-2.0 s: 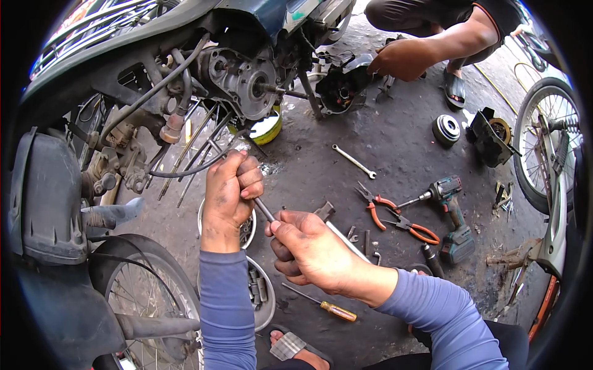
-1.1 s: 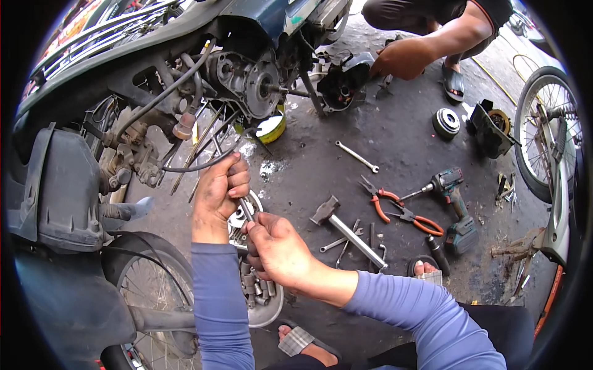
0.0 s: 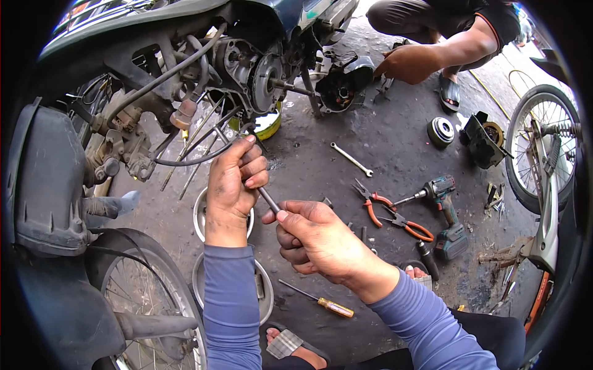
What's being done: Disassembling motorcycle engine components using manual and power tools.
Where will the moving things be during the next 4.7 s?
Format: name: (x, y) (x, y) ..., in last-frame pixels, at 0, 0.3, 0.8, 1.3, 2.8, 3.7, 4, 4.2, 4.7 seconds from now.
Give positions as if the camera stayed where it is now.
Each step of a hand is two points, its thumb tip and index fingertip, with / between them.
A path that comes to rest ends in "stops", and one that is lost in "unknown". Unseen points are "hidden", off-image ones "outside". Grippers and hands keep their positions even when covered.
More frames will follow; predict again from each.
T-handle socket wrench: (261, 191) (248, 206) (428, 230) (432, 206) (331, 235) stops
green plastic oil bowl: (260, 121) (260, 121) (261, 126) (277, 140) (287, 126) stops
left hand: (249, 136)/(239, 152) (278, 219)/(289, 204) (248, 136)/(242, 136) (258, 156)/(247, 154) (273, 108)/(256, 87) (281, 113)/(252, 89) (269, 120)/(250, 110) (270, 125)/(247, 109) (276, 106)/(252, 90)
right hand: (278, 214)/(266, 225) (305, 238)/(299, 254) (466, 250)/(462, 259) (471, 227)/(466, 235) (271, 85)/(279, 84) (271, 63)/(278, 71) (274, 63)/(276, 69) (274, 66)/(276, 69) (277, 66)/(284, 72)

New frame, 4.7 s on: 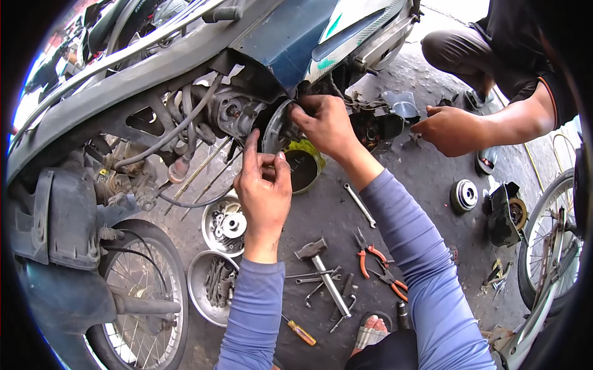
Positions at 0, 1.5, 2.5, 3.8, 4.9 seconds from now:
round metal engine cover plate: (278, 128) (324, 156) hidden hidden hidden
metal timing chain: hidden (265, 138) (265, 138) (249, 177) (261, 132)
left hand: (280, 157)/(259, 135) (293, 187)/(290, 180) (234, 254)/(229, 247) (242, 202)/(240, 199) (250, 199)/(242, 186)
right hand: (292, 109)/(301, 113) (344, 158)/(336, 140) (343, 237)/(345, 229) (257, 137)/(268, 116) (300, 159)/(289, 133)

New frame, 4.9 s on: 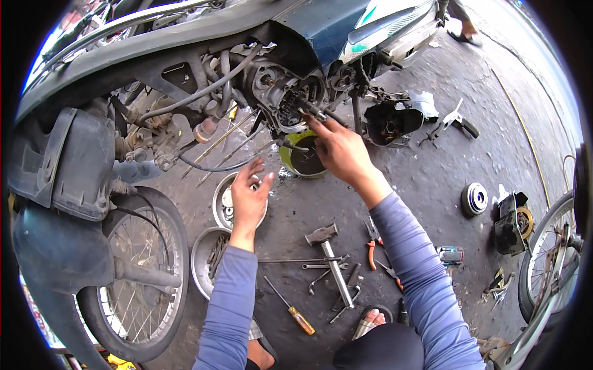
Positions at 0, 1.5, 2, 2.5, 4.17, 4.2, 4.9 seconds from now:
metal timing chain: (287, 109) (282, 114) (277, 117) (273, 130) (271, 127) (272, 127) (263, 131)
left hand: (268, 176)/(261, 163) (253, 139)/(252, 124) (250, 136)/(249, 127) (264, 136)/(263, 121) (260, 135)/(256, 118) (261, 135)/(257, 118) (242, 154)/(238, 139)
right hand: (322, 140)/(315, 113) (330, 85)/(319, 86) (318, 87)/(315, 84) (305, 96)/(311, 88) (312, 96)/(313, 89) (311, 96)/(311, 88) (324, 105)/(324, 91)

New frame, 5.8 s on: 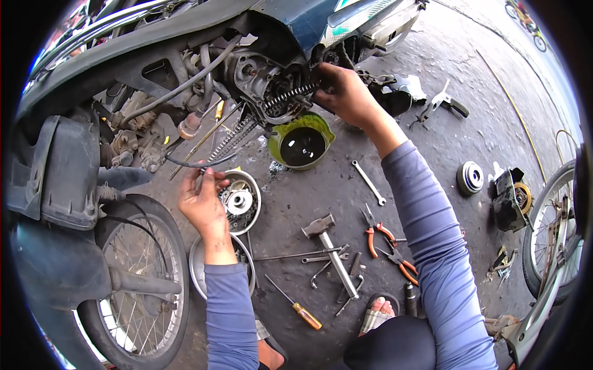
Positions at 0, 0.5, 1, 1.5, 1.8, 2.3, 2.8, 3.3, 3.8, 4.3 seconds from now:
metal timing chain: (248, 123) (247, 130) (233, 139) (214, 156) (189, 226) (189, 212) hidden hidden hidden hidden
left hand: (207, 169)/(201, 162) (214, 173)/(208, 165) (187, 183)/(180, 178) (174, 207)/(167, 207) (163, 225)/(158, 222) (165, 215)/(161, 209) (197, 210)/(198, 207) (266, 300)/(265, 287) (260, 320)/(256, 301) (259, 324)/(256, 308)
right hand: (317, 91)/(314, 75) (323, 117)/(319, 103) (308, 118)/(302, 109) (286, 138)/(274, 106) (287, 136)/(280, 120) (336, 179)/(334, 174) (363, 174)/(362, 167) (290, 81)/(295, 74) (289, 79)/(293, 76) (293, 77)/(296, 76)

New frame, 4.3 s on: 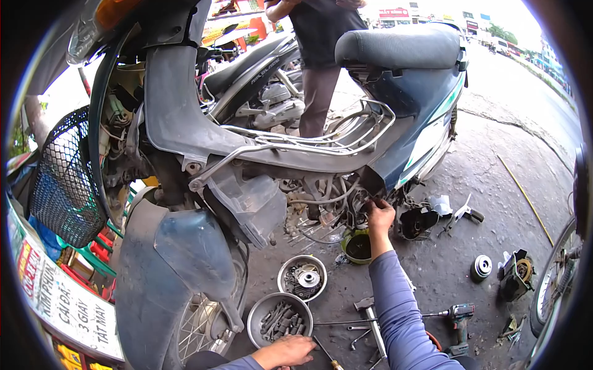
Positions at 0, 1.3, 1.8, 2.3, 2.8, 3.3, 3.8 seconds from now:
left hand: (313, 358)/(312, 348) (308, 360)/(306, 350) (309, 360)/(307, 350) (305, 362)/(306, 350) (302, 362)/(304, 350) (305, 361)/(306, 349) (347, 277)/(351, 271)
right hand: (369, 200)/(371, 199) (369, 202)/(374, 198) (371, 200)/(374, 199) (370, 199)/(373, 197) (393, 200)/(391, 200) (389, 190)/(383, 193) (388, 190)/(382, 192)

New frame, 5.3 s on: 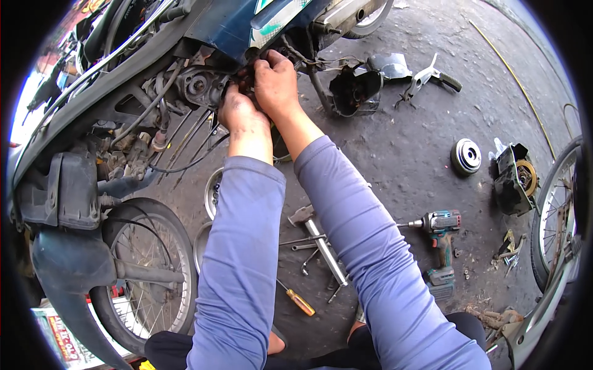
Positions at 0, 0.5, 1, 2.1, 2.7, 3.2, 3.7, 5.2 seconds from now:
left hand: (237, 78)/(241, 74) (237, 81)/(245, 71) (236, 83)/(245, 76) (236, 80)/(242, 76) (232, 207)/(232, 205) (229, 210)/(229, 206) (240, 238)/(239, 232) (243, 150)/(237, 144)
right hand: (260, 61)/(251, 64) (256, 68)/(249, 71) (267, 55)/(264, 71) (259, 56)/(254, 69) (329, 84)/(325, 98) (317, 130)/(327, 121) (383, 194)/(388, 183) (359, 149)/(360, 148)

